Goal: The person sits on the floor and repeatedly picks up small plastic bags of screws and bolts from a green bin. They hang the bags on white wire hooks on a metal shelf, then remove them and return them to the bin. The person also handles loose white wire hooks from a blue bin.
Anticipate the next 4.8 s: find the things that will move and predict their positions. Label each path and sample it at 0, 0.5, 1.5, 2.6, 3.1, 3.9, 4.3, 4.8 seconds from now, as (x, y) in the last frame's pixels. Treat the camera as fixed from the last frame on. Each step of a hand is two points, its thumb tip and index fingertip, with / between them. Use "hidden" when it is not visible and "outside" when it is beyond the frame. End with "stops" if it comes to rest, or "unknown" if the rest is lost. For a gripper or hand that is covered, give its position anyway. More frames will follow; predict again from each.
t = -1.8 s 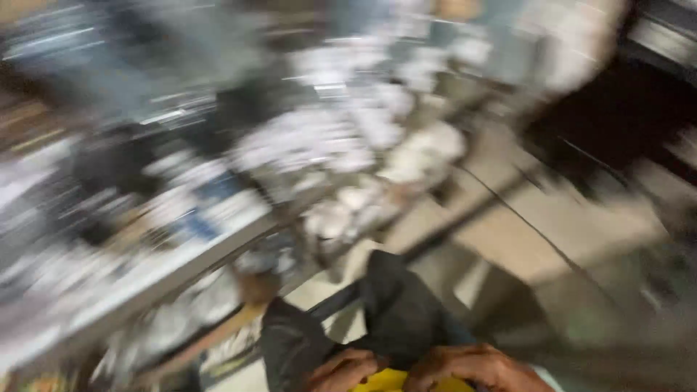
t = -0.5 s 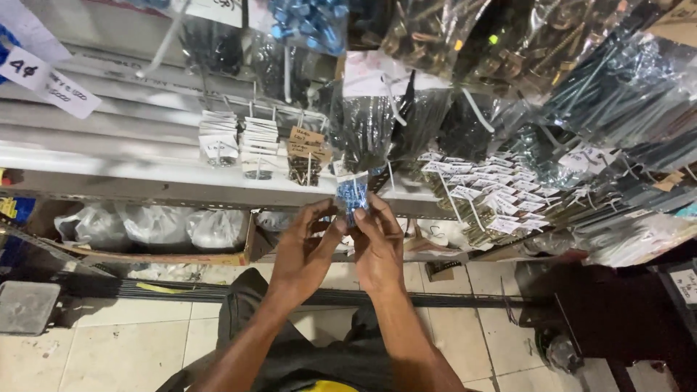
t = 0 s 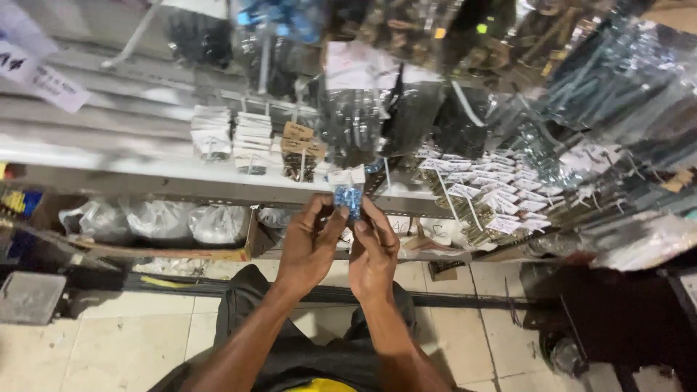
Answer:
small bag of blue screws with white label: (347, 193) (349, 189) (303, 239) (346, 252) (538, 340) (273, 313) (288, 307) (359, 299)
small bag of blue screws with white label: hidden (326, 170) (336, 172) (372, 258) (645, 390) (359, 333) (292, 309) (382, 321)
left hand: (346, 203)/(352, 210) (337, 210)/(343, 193) (304, 253)/(304, 251) (362, 272)/(365, 251) (541, 328)/(545, 319) (268, 276)/(292, 275) (274, 290)/(293, 295) (349, 317)/(333, 277)
right hand: (360, 223)/(366, 198) (363, 218)/(366, 195) (341, 189)/(358, 169) (370, 291)/(378, 260) outside/(609, 373) (365, 314)/(369, 323) (303, 302)/(297, 300) (358, 327)/(376, 295)

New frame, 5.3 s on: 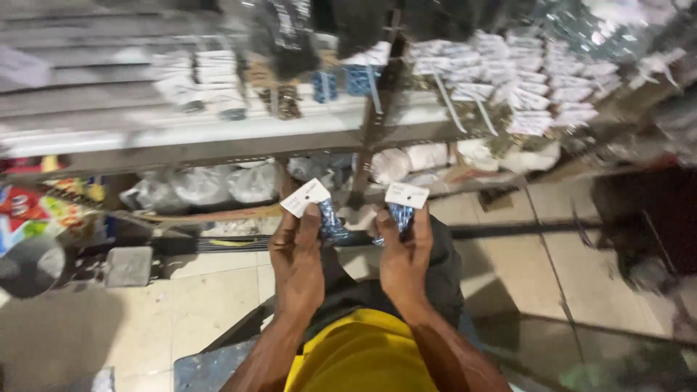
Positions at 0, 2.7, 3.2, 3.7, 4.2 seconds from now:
small bag of blue screws with white label: (317, 211) hidden outside outside hidden
small bag of blue screws with white label: (401, 211) outside outside outside hidden
right hand: (379, 218)/(390, 194) outside outside outside outside

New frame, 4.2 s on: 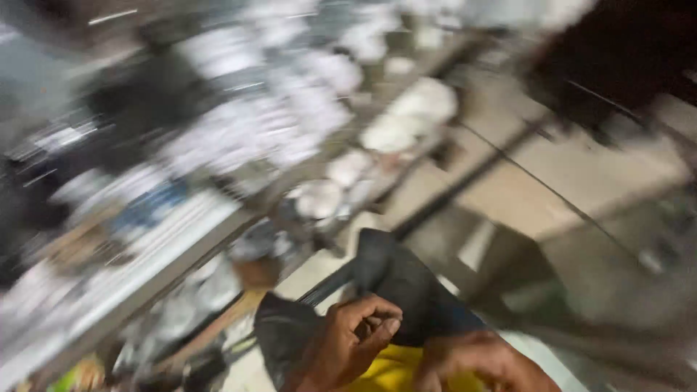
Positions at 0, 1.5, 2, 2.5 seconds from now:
bag of long blue screws with white label: (163, 196) (134, 276) outside outside
small bag of blue screws with white label: (133, 216) hidden hidden (55, 287)
left hand: (397, 320)/(399, 324) (186, 318)/(204, 308) (106, 345)/(126, 333) (43, 391)/outside
right hand: outside (204, 261)/(203, 244) (148, 286)/(137, 282) (136, 245)/(145, 236)

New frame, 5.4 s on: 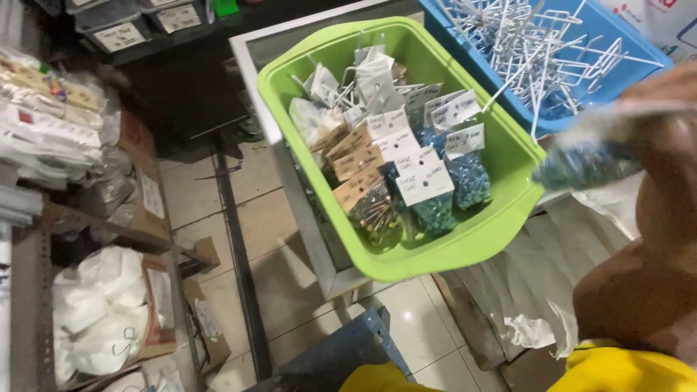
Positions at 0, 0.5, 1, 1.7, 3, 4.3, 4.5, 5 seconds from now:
bag of long blue screws with white label: hidden hidden (280, 271) (397, 196) hidden hidden hidden hidden
small bag of blue screws with white label: (594, 152) (444, 193) (419, 197) (428, 194) hidden hidden hidden hidden
right hand: (644, 119)/(636, 149) (461, 176)/(448, 177) (444, 180)/(432, 168) (443, 179)/(433, 166) outside outside outside outside

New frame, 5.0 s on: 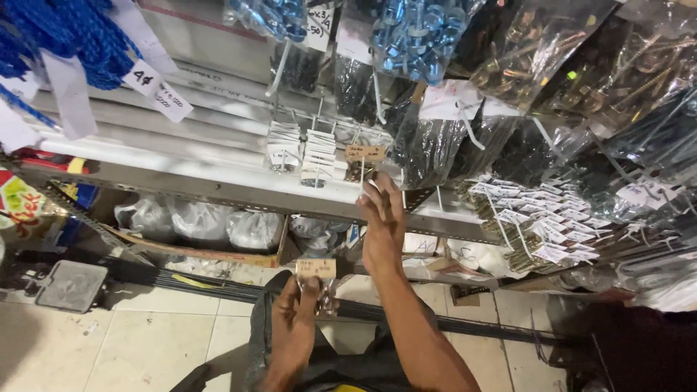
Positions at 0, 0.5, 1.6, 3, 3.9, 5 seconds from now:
bag of brass screws with brown label: (317, 283) (295, 325) (302, 285) outside outside hidden
bag of brass screws with brown label: (363, 163) (358, 162) (321, 282) outside outside outside
white wire hook: (439, 198) (439, 198) (439, 198) outside hidden hidden
left hand: (314, 276)/(326, 288) (295, 323)/(304, 321) (310, 289)/(308, 289) outside outside outside
right hand: (360, 200)/(378, 177) (355, 187)/(367, 174) (321, 303)/(318, 285) outside outside outside

